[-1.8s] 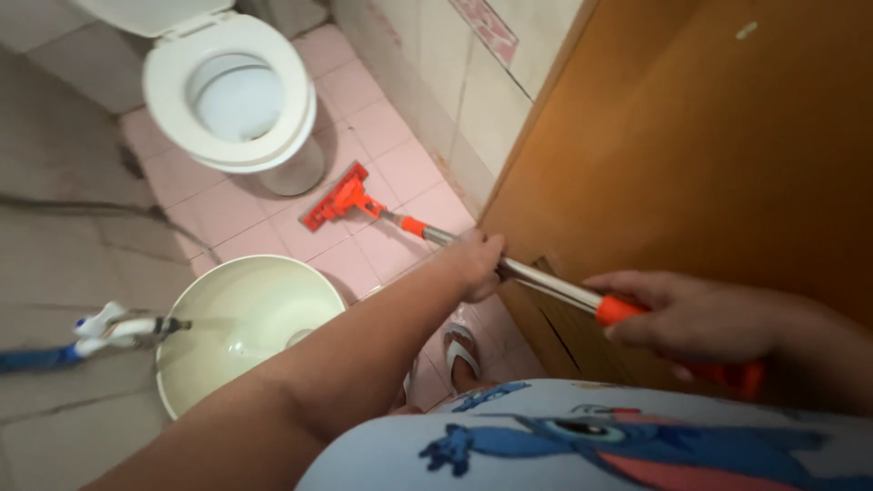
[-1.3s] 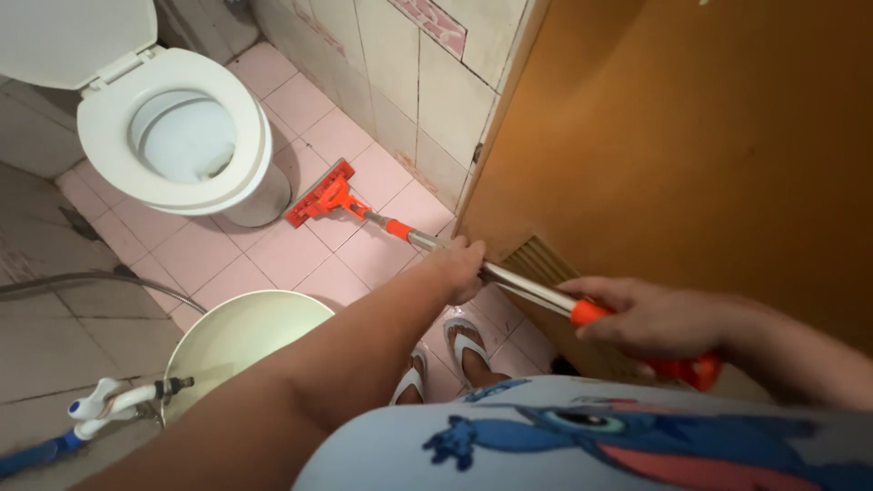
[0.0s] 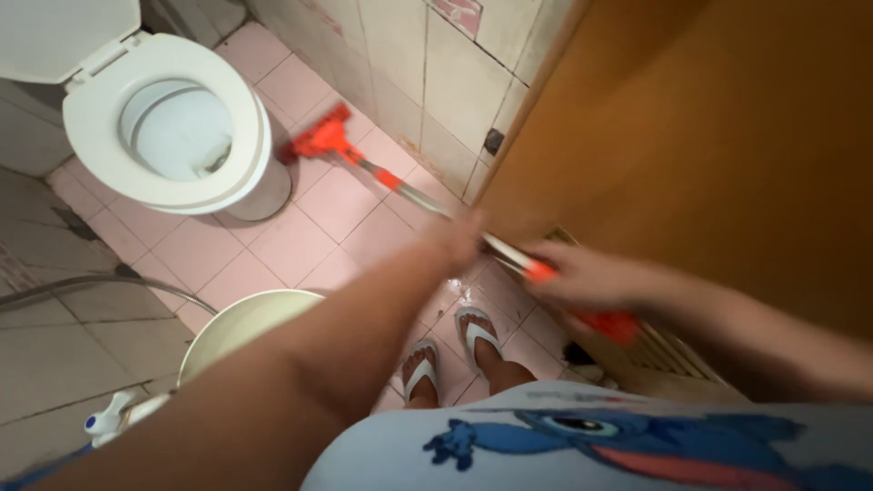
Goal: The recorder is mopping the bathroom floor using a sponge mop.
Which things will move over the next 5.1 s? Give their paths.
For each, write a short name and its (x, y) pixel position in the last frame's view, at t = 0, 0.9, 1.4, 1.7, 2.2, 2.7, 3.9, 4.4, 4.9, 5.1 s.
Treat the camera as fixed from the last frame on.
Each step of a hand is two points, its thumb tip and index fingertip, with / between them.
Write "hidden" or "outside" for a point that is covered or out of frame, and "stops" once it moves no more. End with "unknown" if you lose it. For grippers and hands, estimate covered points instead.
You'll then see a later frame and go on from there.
orange sponge mop with metal handle: (443, 211) (520, 252) (501, 267) (527, 291) (499, 265) (489, 242) (597, 321) (518, 290) (429, 223) (422, 210)
left hand: (480, 238)/(475, 230) (580, 314)/(598, 288) (538, 302)/(540, 288) (573, 335)/(571, 322) (542, 304)/(546, 289) (529, 282)/(536, 267) (644, 370)/(636, 354) (561, 342)/(554, 328) (470, 271)/(470, 250) (466, 260)/(462, 241)
right hand: (525, 289)/(510, 259) (659, 354)/(638, 313) (601, 363)/(588, 315) (648, 402)/(625, 352) (608, 362)/(586, 318) (590, 336)/(579, 292) (756, 460)/(709, 393) (629, 410)/(610, 349) (507, 315)/(506, 271) (503, 300)/(502, 259)

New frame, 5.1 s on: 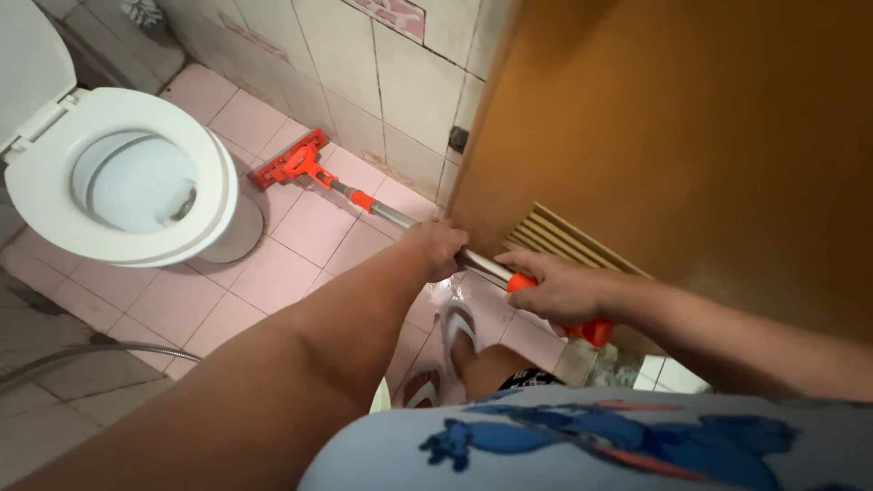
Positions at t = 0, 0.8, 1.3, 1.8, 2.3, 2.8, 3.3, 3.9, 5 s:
orange sponge mop with metal handle: (413, 226) (371, 152) (281, 100) (269, 70) (304, 91) (332, 121) (342, 128) (408, 172) (470, 278)
left hand: (463, 269)/(457, 251) (420, 190)/(416, 180) (337, 144)/(334, 136) (329, 116)/(329, 108) (361, 132)/(359, 124) (382, 158)/(381, 150) (391, 166)/(390, 158) (451, 205)/(449, 196) (518, 313)/(511, 301)
right hand: (509, 302)/(500, 262) (455, 196)/(445, 177) (346, 132)/(345, 120) (332, 96)/(331, 84) (379, 113)/(370, 97) (409, 154)/(395, 134) (419, 167)/(408, 151) (491, 212)/(471, 194) (575, 354)/(553, 305)

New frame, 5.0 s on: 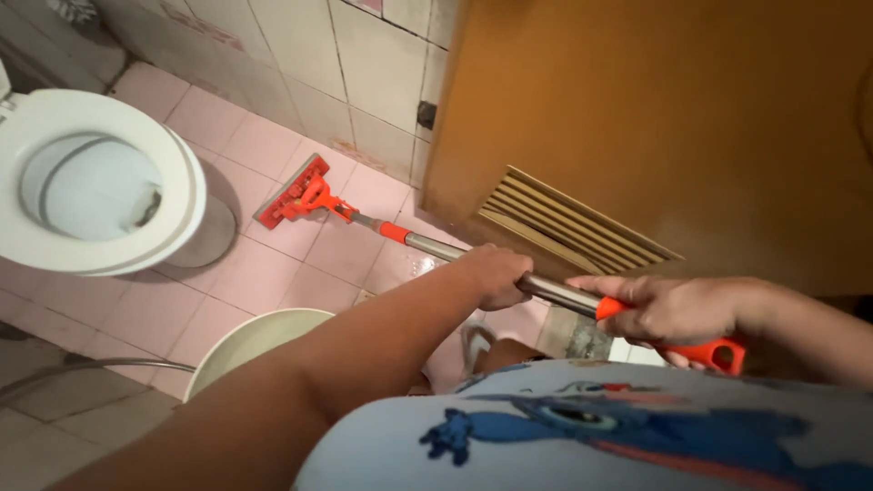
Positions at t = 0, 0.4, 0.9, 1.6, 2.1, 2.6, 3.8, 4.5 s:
orange sponge mop with metal handle: (471, 259) (455, 250) (543, 315) (521, 333) (550, 304) (612, 281) (498, 335) (515, 328)
left hand: (524, 291)/(514, 280) (500, 281)/(490, 276) (590, 333)/(583, 324) (569, 336)/(552, 325) (604, 310)/(586, 301) (657, 301)/(646, 290) (541, 321)/(526, 309) (529, 342)/(504, 301)
right hand: (593, 326)/(563, 278) (564, 316)/(536, 274) (713, 387)/(642, 339) (686, 378)/(610, 330) (719, 346)/(660, 304) (795, 350)/(732, 298) (663, 352)/(586, 318) (655, 343)/(613, 314)

